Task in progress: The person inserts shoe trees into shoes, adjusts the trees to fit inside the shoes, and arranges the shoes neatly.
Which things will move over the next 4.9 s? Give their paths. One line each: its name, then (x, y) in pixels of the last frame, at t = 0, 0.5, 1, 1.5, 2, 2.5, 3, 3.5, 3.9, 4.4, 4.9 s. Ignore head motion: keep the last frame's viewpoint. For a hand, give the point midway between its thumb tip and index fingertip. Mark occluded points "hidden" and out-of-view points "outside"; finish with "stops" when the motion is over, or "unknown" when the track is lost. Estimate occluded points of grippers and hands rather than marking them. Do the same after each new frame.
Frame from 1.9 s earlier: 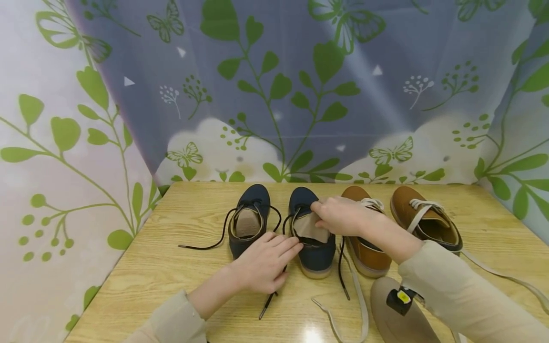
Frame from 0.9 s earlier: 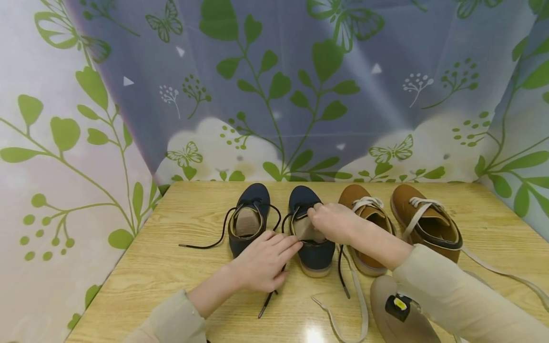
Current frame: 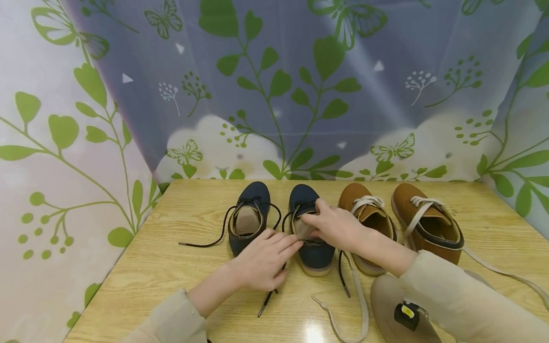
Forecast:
left hand: (296, 251) (295, 253) (295, 253) (296, 252) (296, 252) (297, 252) (296, 252) (297, 252) (297, 252) (297, 250) (304, 244)
right hand: (306, 226) (305, 228) (304, 225) (305, 225) (307, 222) (308, 219) (306, 222) (305, 219) (307, 217) (306, 224) (321, 225)

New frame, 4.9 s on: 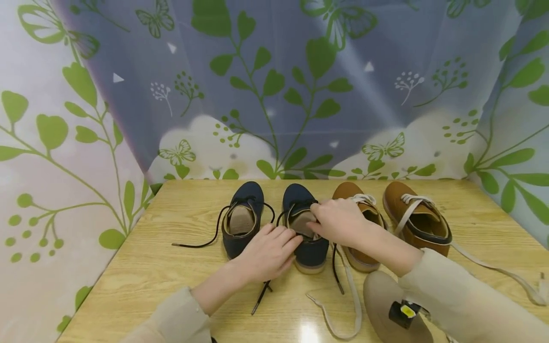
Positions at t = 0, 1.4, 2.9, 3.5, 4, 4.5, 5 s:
left hand: (298, 242) (301, 241) (339, 238) (349, 237) (359, 242) stops
right hand: (314, 223) (361, 238) (401, 319) (399, 327) (397, 323) (403, 323) (402, 321)

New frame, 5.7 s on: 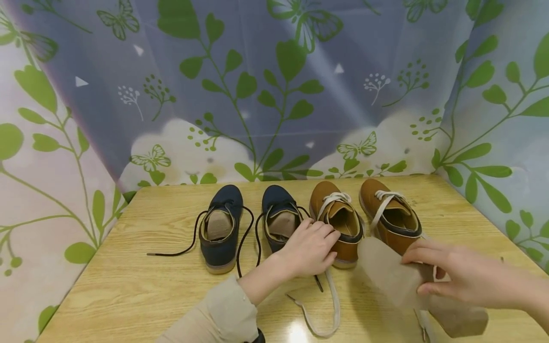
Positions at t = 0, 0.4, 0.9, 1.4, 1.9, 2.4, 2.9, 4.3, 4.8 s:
beige shoe tree: (392, 273) (388, 248) (374, 232) (366, 229) (358, 223) (356, 222) stops
left hand: (335, 239) (335, 238) (333, 240) (332, 244) (331, 245) (332, 244) (332, 244) (330, 245) (321, 230)
right hand: (403, 275) (395, 246) (378, 227) (366, 221) (354, 214) (351, 210) stops

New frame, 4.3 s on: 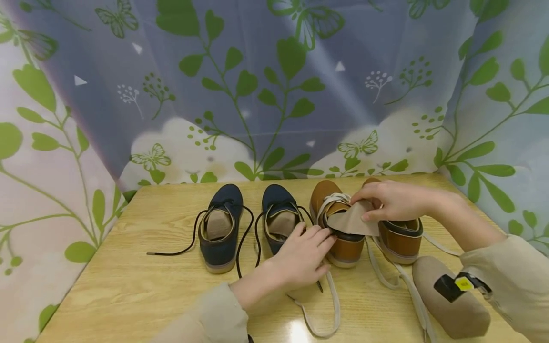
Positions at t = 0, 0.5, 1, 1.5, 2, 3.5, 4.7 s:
beige shoe tree: (354, 221) (353, 221) (352, 223) (351, 224) (350, 223) (345, 221) (342, 221)
left hand: (330, 245) (321, 230) stops
right hand: (351, 210) (350, 211) (349, 215) (349, 219) (348, 217) (344, 214) (340, 214)

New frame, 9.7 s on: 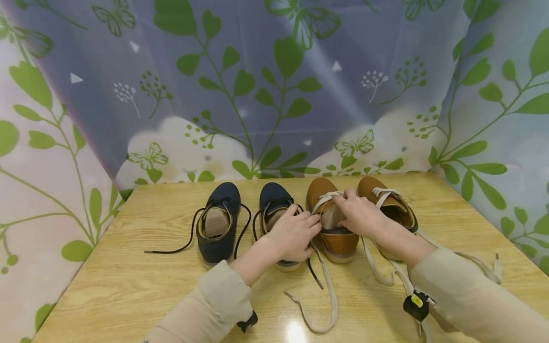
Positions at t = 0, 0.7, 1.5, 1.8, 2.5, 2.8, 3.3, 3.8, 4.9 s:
left hand: (316, 235) (316, 234) (317, 233) (317, 233) (318, 234) (317, 233) (317, 231) (318, 231) (345, 236)
right hand: (333, 211) (334, 214) (333, 212) (333, 210) (332, 211) (332, 209) (334, 208) (336, 215) (375, 212)

